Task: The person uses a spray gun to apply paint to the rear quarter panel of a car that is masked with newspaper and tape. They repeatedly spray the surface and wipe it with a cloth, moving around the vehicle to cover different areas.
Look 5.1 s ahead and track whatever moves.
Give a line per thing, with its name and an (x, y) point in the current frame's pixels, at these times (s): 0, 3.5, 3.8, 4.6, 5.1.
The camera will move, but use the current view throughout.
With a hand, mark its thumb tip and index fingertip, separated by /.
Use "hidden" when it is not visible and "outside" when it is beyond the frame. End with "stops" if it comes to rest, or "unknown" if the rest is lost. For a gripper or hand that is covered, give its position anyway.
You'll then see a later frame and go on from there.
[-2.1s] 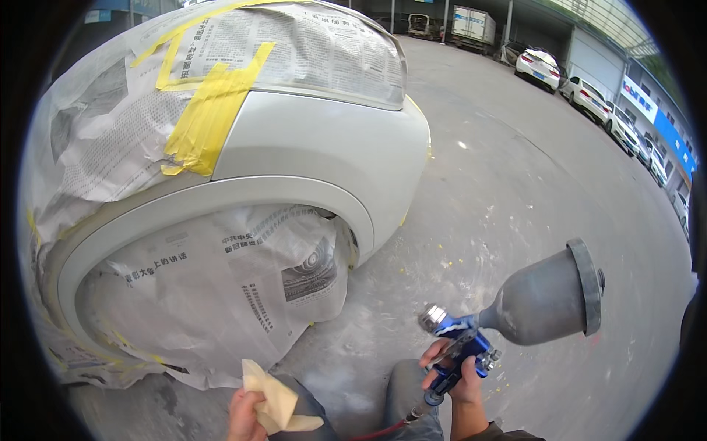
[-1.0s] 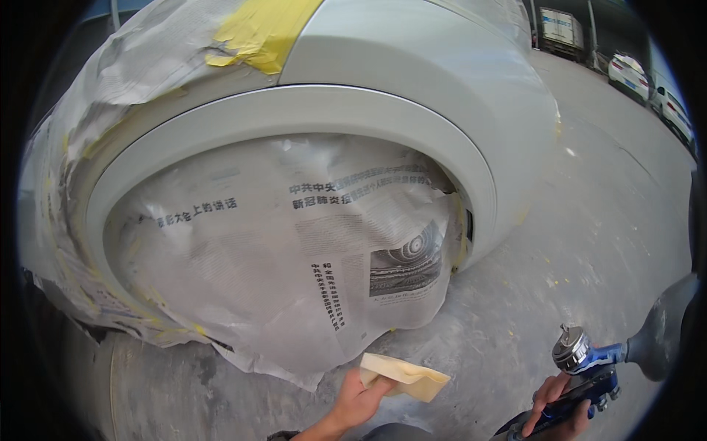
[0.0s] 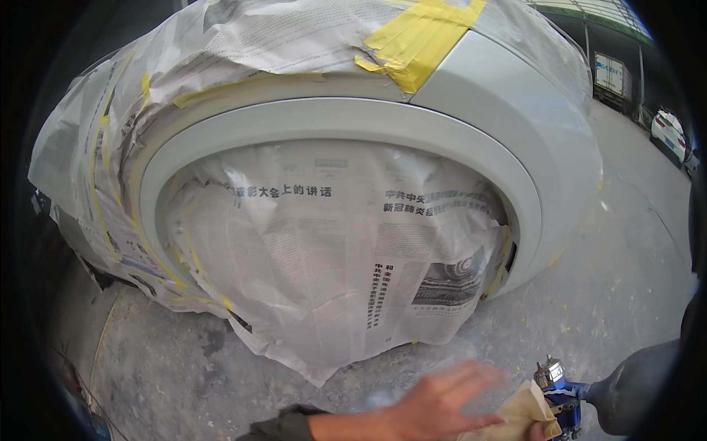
yellow wiping cloth: (521, 417) hidden hidden (516, 410) (524, 402)
left hand: (494, 408)/(500, 371) (500, 252)/(519, 194) (483, 232)/(498, 170) (398, 203)/(382, 129) (276, 188)/(246, 130)

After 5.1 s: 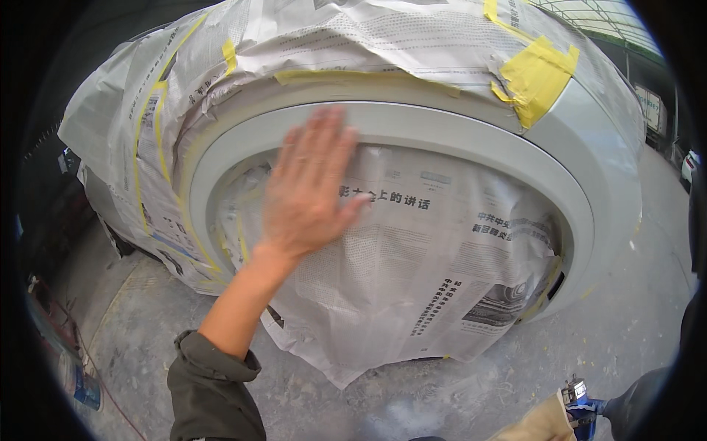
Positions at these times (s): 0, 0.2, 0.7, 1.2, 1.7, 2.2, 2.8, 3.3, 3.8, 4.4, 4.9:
blue spray gun with gray cup: (591, 409) (598, 403) (586, 407) (604, 400) (602, 426) (579, 416) hidden (662, 343) (640, 347) (669, 345) hidden
yellow wiping cloth: (541, 423) (549, 421) (531, 419) outside (468, 430) (432, 386) (392, 389) (428, 391) (412, 390) (404, 399) hidden
left hand: (366, 192)/(346, 125) (280, 200)/(242, 160) outside/(492, 410) outside/(480, 433) (467, 431)/(465, 417) (430, 385)/(427, 378) (387, 395)/(383, 388) (428, 409)/(416, 396) (418, 400)/(407, 399) (401, 417)/(396, 405) unknown
right hand: (551, 435)/(556, 420) (553, 437)/(558, 421) (548, 431)/(554, 411) outside/(567, 415) outside/(593, 414) (566, 436)/(550, 420) unknown

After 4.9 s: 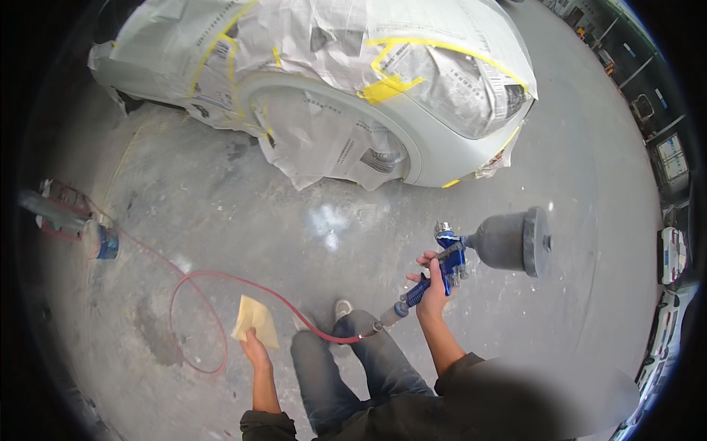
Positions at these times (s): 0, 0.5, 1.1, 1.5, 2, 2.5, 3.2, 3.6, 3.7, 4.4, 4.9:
blue spray gun with gray cup: (456, 245) (494, 372) (472, 296) (435, 253) (404, 243) (391, 228) (381, 223) (350, 204) (341, 201) (371, 229) (382, 244)
yellow wiping cloth: (255, 321) outside (279, 330) (287, 230) (320, 201) (334, 194) (324, 191) (311, 176) (312, 177) (326, 191) (330, 197)
red air hose: (237, 279) outside (279, 343) (349, 236) (296, 187) (320, 213) (308, 200) (312, 190) (312, 187) hidden hidden
left hand: (251, 328)/(250, 320) outside (273, 342)/(271, 333) (282, 234)/(282, 234) (317, 205)/(318, 204) (329, 196)/(335, 192) (321, 186)/(330, 190) (302, 171)/(319, 181) (303, 172)/(319, 181) (316, 186)/(331, 195) (321, 190)/(334, 200)
right hand: (434, 261)/(433, 253) (474, 389)/(471, 380) (457, 309)/(448, 298) (423, 258)/(410, 250) (386, 248)/(380, 239) (374, 231)/(375, 224) (368, 230)/(368, 220) (342, 208)/(347, 206) (335, 206)/(343, 203) (359, 234)/(373, 230) (367, 247)/(382, 244)

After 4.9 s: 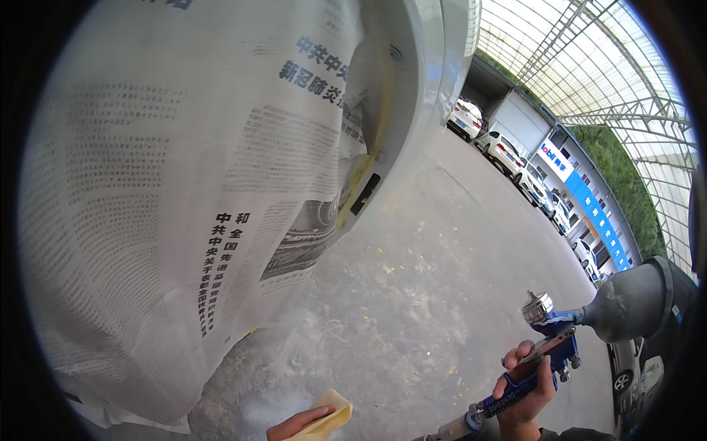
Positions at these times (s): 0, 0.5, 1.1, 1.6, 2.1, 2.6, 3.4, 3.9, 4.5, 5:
blue spray gun with gray cup: (563, 322) (549, 305) (559, 280) (547, 270) (549, 283) (547, 287) (524, 278) (504, 264) (497, 277) (526, 273)
yellow wiping cloth: (325, 418) outside outside outside outside outside outside outside outside outside
red air hose: hidden hidden (585, 386) (570, 417) hidden hidden (543, 407) (539, 371) (541, 369) hidden
left hand: (302, 436)/(329, 410) outside/(304, 439) outside outside outside outside outside outside outside/(391, 433) outside
right hand: (551, 354)/(546, 327) (553, 338)/(512, 342) (573, 295)/(555, 298) (558, 299)/(537, 297) (563, 312)/(535, 313) (563, 316)/(529, 318) (540, 303)/(508, 300) (511, 282)/(496, 281) (506, 295)/(493, 291) (541, 297)/(516, 299)

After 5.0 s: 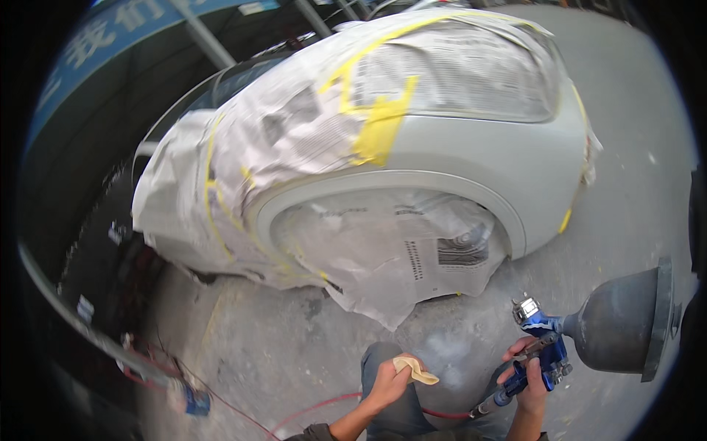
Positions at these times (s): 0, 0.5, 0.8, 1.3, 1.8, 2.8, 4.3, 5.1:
blue spray gun with gray cup: (552, 329) (559, 312) (577, 322) (546, 339) (564, 346) (569, 330) (634, 256) (365, 391)
yellow wiping cloth: (414, 369) (409, 387) (399, 392) (395, 396) (395, 393) (423, 395) (402, 381) (321, 338)
red air hose: (326, 402) (275, 411) (277, 410) (274, 407) (288, 401) (312, 378) (420, 377) (323, 355)
left hand: (410, 367)/(421, 368) (407, 382)/(416, 382) (397, 386)/(406, 386) (392, 386)/(405, 388) (395, 381)/(408, 384) (431, 382)/(440, 387) (404, 374)/(413, 368) (326, 333)/(327, 331)
right hand: (536, 356)/(525, 340) (543, 340)/(535, 327) (560, 348)/(552, 333) (529, 368)/(518, 355) (544, 372)/(532, 360) (550, 358)/(535, 345) (622, 296)/(618, 256) (360, 406)/(358, 380)

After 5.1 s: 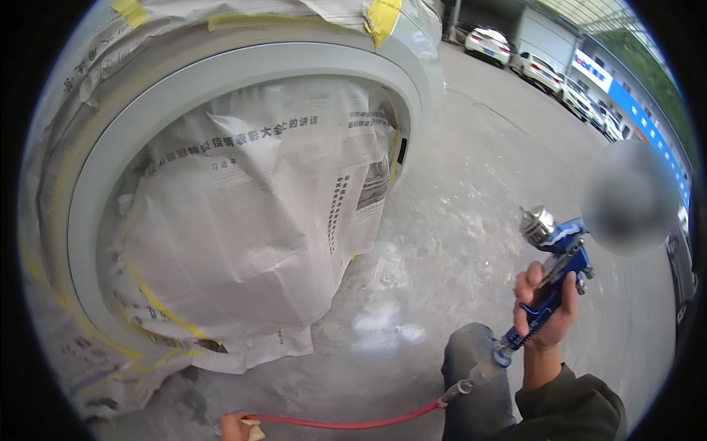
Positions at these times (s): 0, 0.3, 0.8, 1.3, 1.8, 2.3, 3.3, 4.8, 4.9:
blue spray gun with gray cup: (572, 237) (588, 325) (627, 345) (524, 361) (610, 292) (582, 321) (578, 318) (520, 331) (528, 297)
yellow wiping cloth: (253, 430) (237, 420) (229, 430) outside outside outside outside outside outside
red air hose: (337, 426) (302, 422) outside (240, 439) outside outside outside outside outside
left hand: (251, 420)/(248, 416) (240, 413)/(235, 405) (214, 438)/(212, 429) outside/(210, 435) outside (510, 426)/(501, 412) (513, 425)/(508, 412) outside (348, 436)/(346, 422)
right hand: (571, 270)/(534, 282) (561, 365)/(541, 345) (596, 400)/(566, 377) (503, 406)/(483, 368) (587, 343)/(574, 324) (571, 367)/(556, 357) (574, 357)/(548, 356) (513, 380)/(489, 314) (527, 337)/(497, 310)

